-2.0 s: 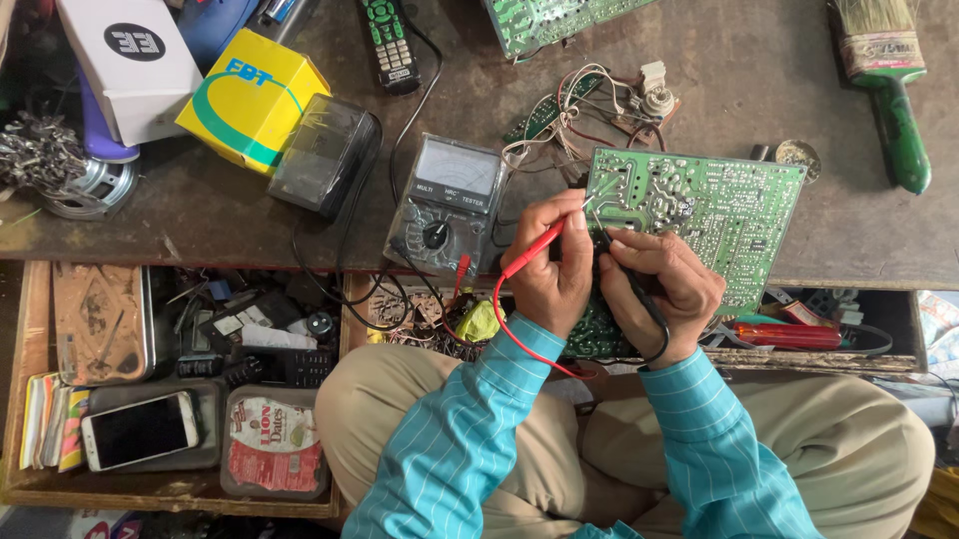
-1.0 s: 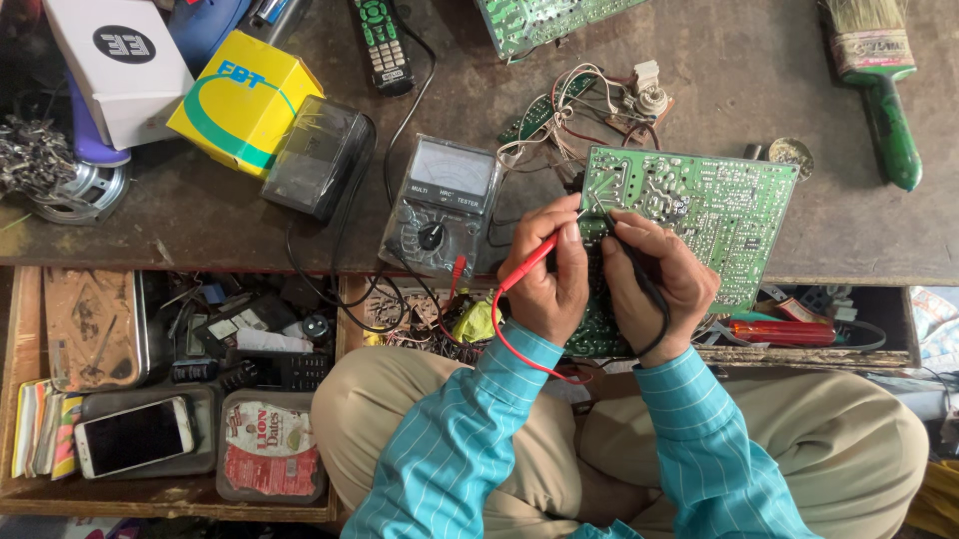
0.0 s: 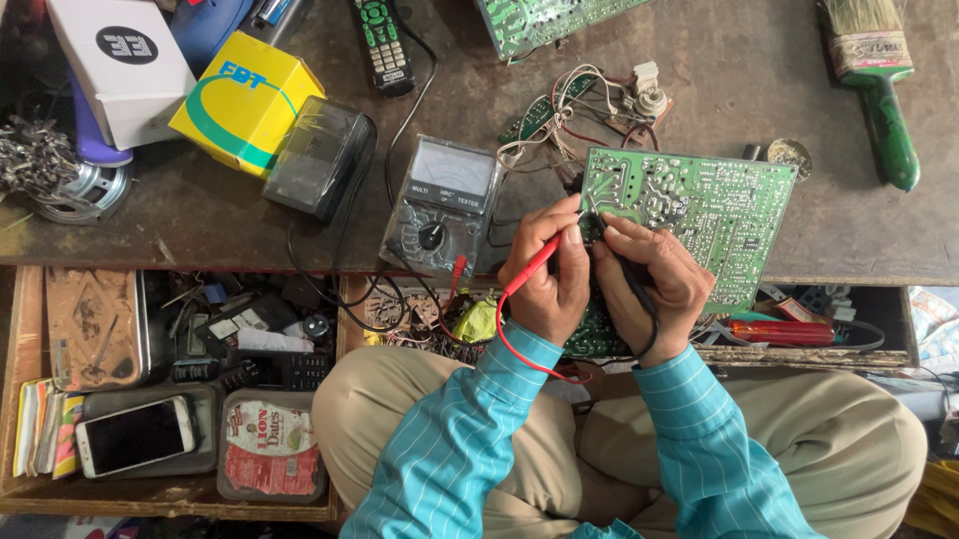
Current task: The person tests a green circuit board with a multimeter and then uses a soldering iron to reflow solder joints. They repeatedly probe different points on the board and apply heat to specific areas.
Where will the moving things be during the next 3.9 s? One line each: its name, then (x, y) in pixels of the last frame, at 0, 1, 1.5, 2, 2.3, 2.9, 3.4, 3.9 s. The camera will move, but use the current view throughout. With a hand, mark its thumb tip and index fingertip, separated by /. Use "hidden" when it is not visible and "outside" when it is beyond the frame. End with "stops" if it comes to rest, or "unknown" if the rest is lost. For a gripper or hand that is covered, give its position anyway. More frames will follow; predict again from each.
red multimeter probe: (533, 264) (538, 360) (689, 514) outside outside (403, 354) stops
black multimeter probe: (629, 273) (751, 374) (826, 455) outside (751, 475) (423, 95) stops
worn wooden drawer with knob: (776, 335) (776, 335) (776, 335) (776, 335) (776, 335) (776, 335) (774, 314) (862, 311)
left hand: (575, 225)/(569, 215) (587, 319)/(594, 299) outside outside (452, 500)/(486, 479) (376, 250)/(376, 227) outside/(644, 538) (574, 235)/(556, 204)
right hand: (601, 246)/(610, 236) (730, 352)/(722, 339) (763, 439)/(757, 435) (856, 444)/(839, 452) (751, 454)/(754, 404) (644, 398)/(733, 368) (671, 349)/(729, 330) (649, 302)/(650, 305)

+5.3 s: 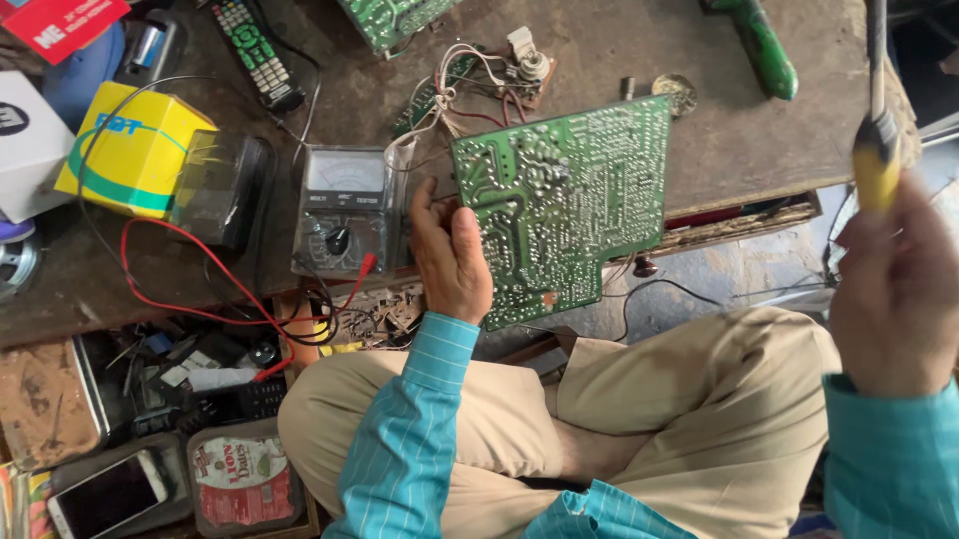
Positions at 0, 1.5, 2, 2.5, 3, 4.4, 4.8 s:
yellow-handled soldering iron: (875, 157) (646, 283) (651, 278) (654, 278) (648, 278) (656, 267) (656, 271)
left hand: (463, 218)/(434, 184) (466, 217)/(460, 181) (467, 215)/(468, 182) (466, 212)/(463, 182) (466, 212)/(469, 183) (468, 217)/(454, 180) (466, 218)/(453, 177)
right hand: (850, 226)/(856, 189) (663, 314)/(667, 278) (673, 295)/(667, 266) (677, 304)/(678, 269) (667, 303)/(670, 269) (679, 299)/(679, 265) (679, 304)/(676, 269)

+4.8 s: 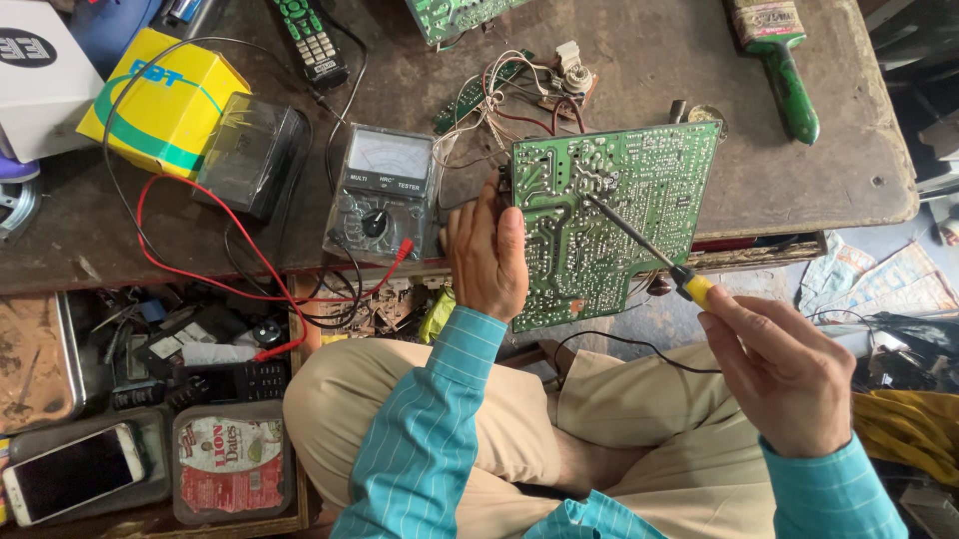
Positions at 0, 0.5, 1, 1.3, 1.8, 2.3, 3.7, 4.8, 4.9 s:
yellow-handled soldering iron: (692, 286) (689, 277) (692, 281) (685, 287) (681, 292) (665, 288) (672, 289) (791, 188) (786, 187)
right hand: (711, 320)/(715, 286) (715, 308)/(717, 271) (709, 310)/(716, 276) (699, 318)/(704, 283) (695, 328)/(705, 294) (686, 309)/(680, 284) (691, 318)/(698, 289) (803, 201)/(816, 188) (799, 192)/(810, 185)

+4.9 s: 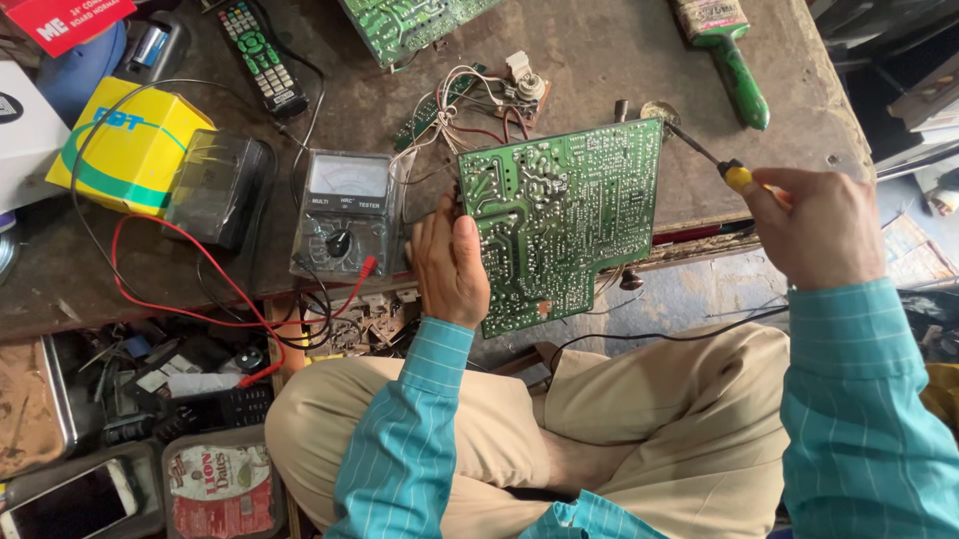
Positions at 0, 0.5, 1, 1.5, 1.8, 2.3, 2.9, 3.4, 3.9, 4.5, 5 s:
large green circuit board: (559, 225) (570, 219) (573, 221) (576, 221) (576, 221) (578, 220) (570, 220) (574, 220) (576, 218) (569, 221) (560, 221)
yellow-handled soldering iron: (736, 175) (653, 294) (635, 291) (646, 281) (652, 267) (678, 205) (658, 287) (654, 280) (662, 258) (689, 207) (650, 298)
right hand: (747, 180)/(759, 172) (676, 319)/(683, 289) (654, 320)/(658, 292) (668, 301)/(664, 273) (678, 290)/(677, 256) (720, 226)/(706, 194) (679, 319)/(681, 287) (672, 308)/(676, 278) (685, 287)/(681, 255) (737, 219)/(716, 192) (675, 325)/(681, 295)

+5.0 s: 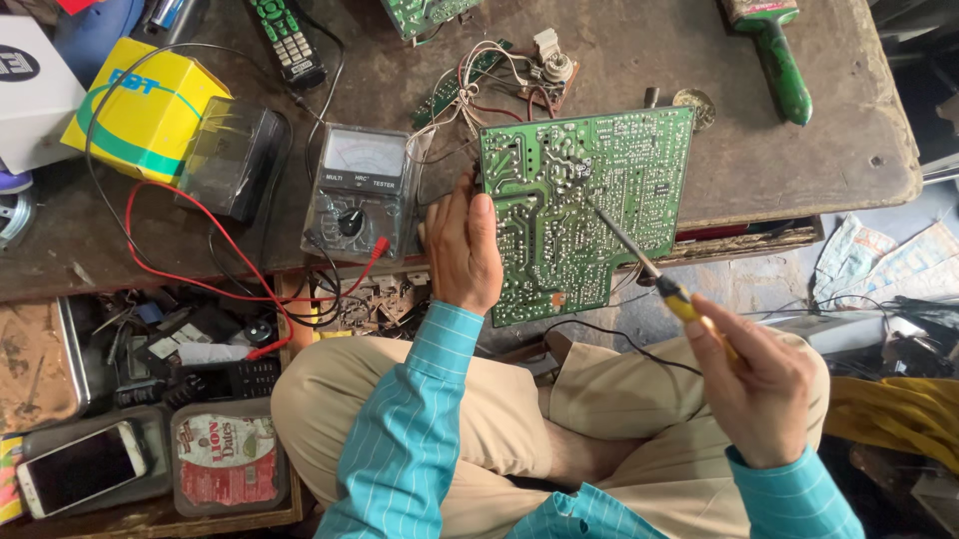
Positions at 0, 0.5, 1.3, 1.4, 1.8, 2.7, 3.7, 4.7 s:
large green circuit board: (581, 211) (580, 211) (580, 209) (578, 213) (580, 211) (578, 210) (598, 222) (598, 222)
red multimeter probe: (268, 349) (268, 349) (268, 349) (268, 349) (268, 349) (268, 349) (268, 349) (207, 359)
black multimeter probe: (297, 99) (297, 99) (297, 99) (297, 99) (297, 99) (297, 99) hidden (212, 95)
yellow-handled soldering iron: (674, 298) (653, 301) (672, 297) (664, 303) (649, 303) (696, 292) hidden hidden
left hand: (480, 200)/(477, 171) (480, 200)/(479, 175) (479, 199)/(472, 171) (480, 198)/(476, 170) (479, 199)/(472, 170) (477, 197)/(478, 176) (397, 382)/(392, 337) outside/(40, 150)
right hand: (699, 327)/(707, 297) (672, 328)/(677, 298) (687, 326)/(695, 297) (682, 327)/(693, 298) (666, 330)/(674, 301) (705, 320)/(719, 291) (614, 244)/(622, 231) (585, 346)/(573, 334)

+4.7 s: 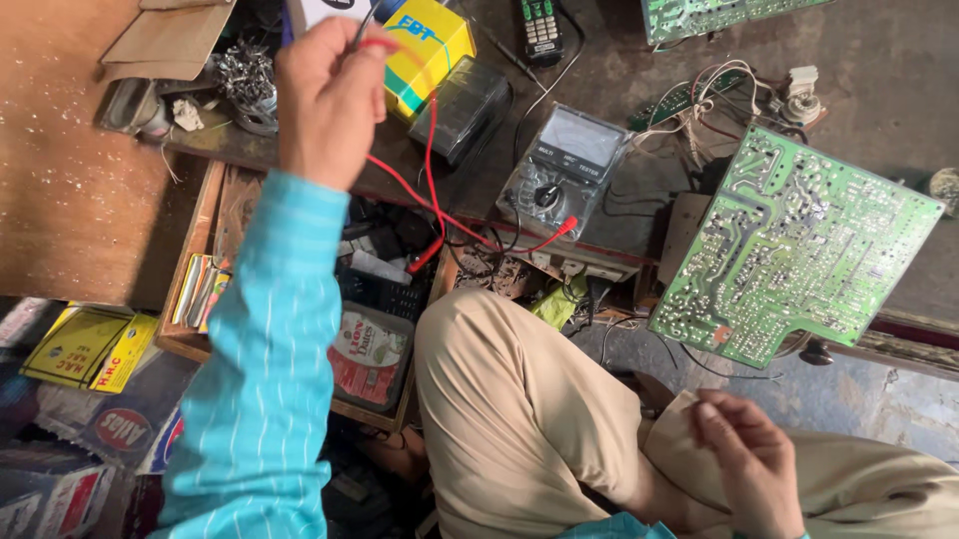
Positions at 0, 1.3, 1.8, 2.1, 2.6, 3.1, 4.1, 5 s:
red multimeter probe: (426, 255) (763, 471) (706, 513) (732, 416) (644, 332) (792, 211) (798, 199) (785, 200)
black multimeter probe: (506, 54) (787, 483) outside outside (829, 381) (805, 339) (781, 344) (766, 365)
left hand: (376, 47)/(395, 56) (687, 538)/(719, 503) (690, 465)/(701, 440) (680, 370)/(676, 345) (627, 313)/(622, 293) (770, 217)/(764, 193) (786, 226)/(777, 209) (778, 227)/(772, 209)
right hand: (710, 408)/(700, 391) (779, 533)/(775, 471) outside/(877, 505) outside (840, 358)/(838, 333) (828, 320)/(855, 308) (801, 296)/(822, 293) (785, 314)/(799, 306)

